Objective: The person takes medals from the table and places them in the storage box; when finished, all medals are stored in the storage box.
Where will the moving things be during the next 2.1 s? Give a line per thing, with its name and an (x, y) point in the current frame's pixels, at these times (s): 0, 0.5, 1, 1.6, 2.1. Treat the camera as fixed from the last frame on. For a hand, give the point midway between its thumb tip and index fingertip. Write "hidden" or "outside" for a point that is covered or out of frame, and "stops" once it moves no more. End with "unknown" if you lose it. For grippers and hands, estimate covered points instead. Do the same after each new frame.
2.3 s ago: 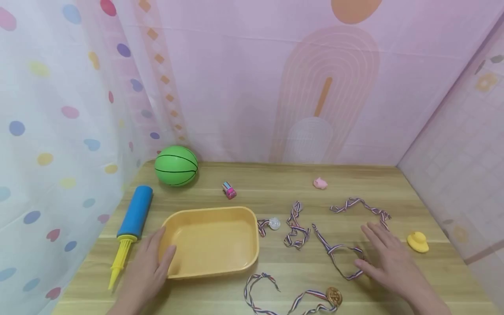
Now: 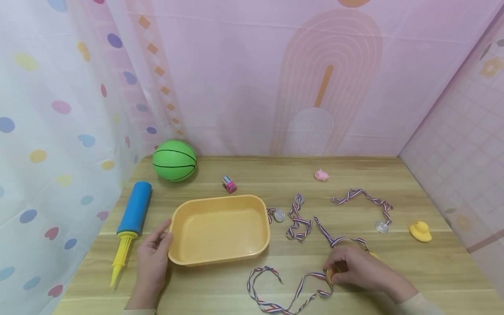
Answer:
bronze medal with striped ribbon: (331, 276) (321, 253) (320, 234) (319, 216) (318, 198)
right hand: (315, 275) (310, 249) (311, 230) (309, 211) (309, 194)

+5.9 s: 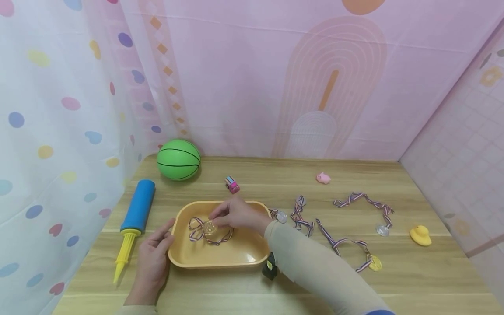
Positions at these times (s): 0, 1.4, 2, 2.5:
bronze medal with striped ribbon: (209, 227) (214, 236) stops

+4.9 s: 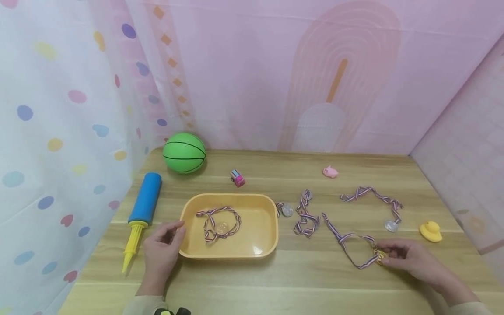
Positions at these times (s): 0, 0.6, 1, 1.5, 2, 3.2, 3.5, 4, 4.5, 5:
gold medal with striped ribbon: (381, 256) (381, 257) (381, 257) (382, 257) (382, 255) (376, 251) (374, 248) (372, 239) (370, 227) (365, 217)
right hand: (366, 251) (362, 253) (361, 253) (361, 254) (362, 253) (362, 245) (362, 242) (360, 234) (360, 222) (356, 213)

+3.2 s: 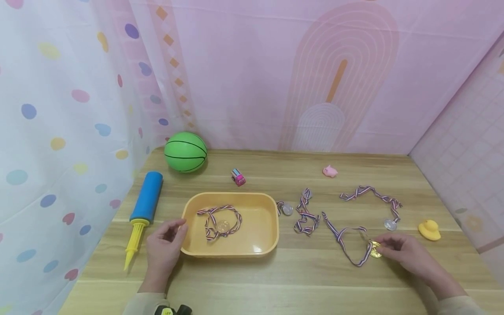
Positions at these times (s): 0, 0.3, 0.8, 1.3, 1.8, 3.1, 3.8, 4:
gold medal with striped ribbon: (376, 249) (374, 246) (371, 238) (369, 225) (365, 215) (338, 191) (303, 173) (291, 173)
right hand: (362, 244) (361, 240) (359, 232) (359, 221) (355, 212) (327, 187) (296, 170) (285, 169)

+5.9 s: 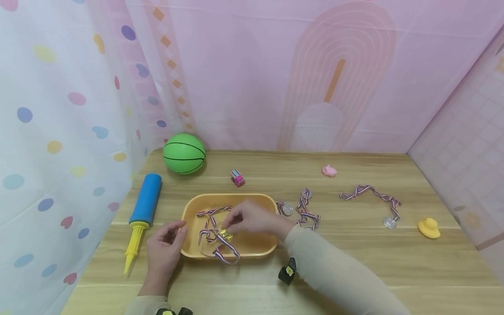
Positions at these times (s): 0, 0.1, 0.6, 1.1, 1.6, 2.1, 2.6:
gold medal with striped ribbon: (225, 234) (224, 236) (225, 234) (229, 228) (223, 243) stops
right hand: (215, 230) (214, 233) (217, 232) (217, 225) (215, 242) (217, 242) (215, 236)

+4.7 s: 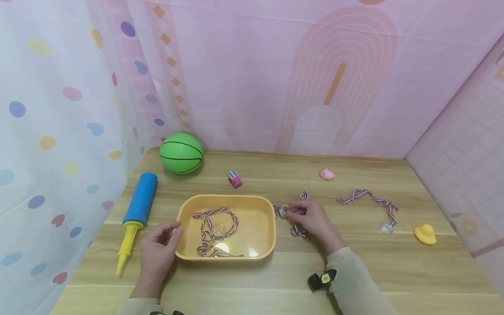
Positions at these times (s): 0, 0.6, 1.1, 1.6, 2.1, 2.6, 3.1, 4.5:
silver medal with striped ribbon: (283, 212) (283, 212) (284, 212) (284, 212) (284, 210) (290, 204) (295, 197) (297, 190)
right hand: (276, 211) (274, 212) (275, 212) (276, 211) (276, 208) (280, 202) (286, 196) (292, 189)

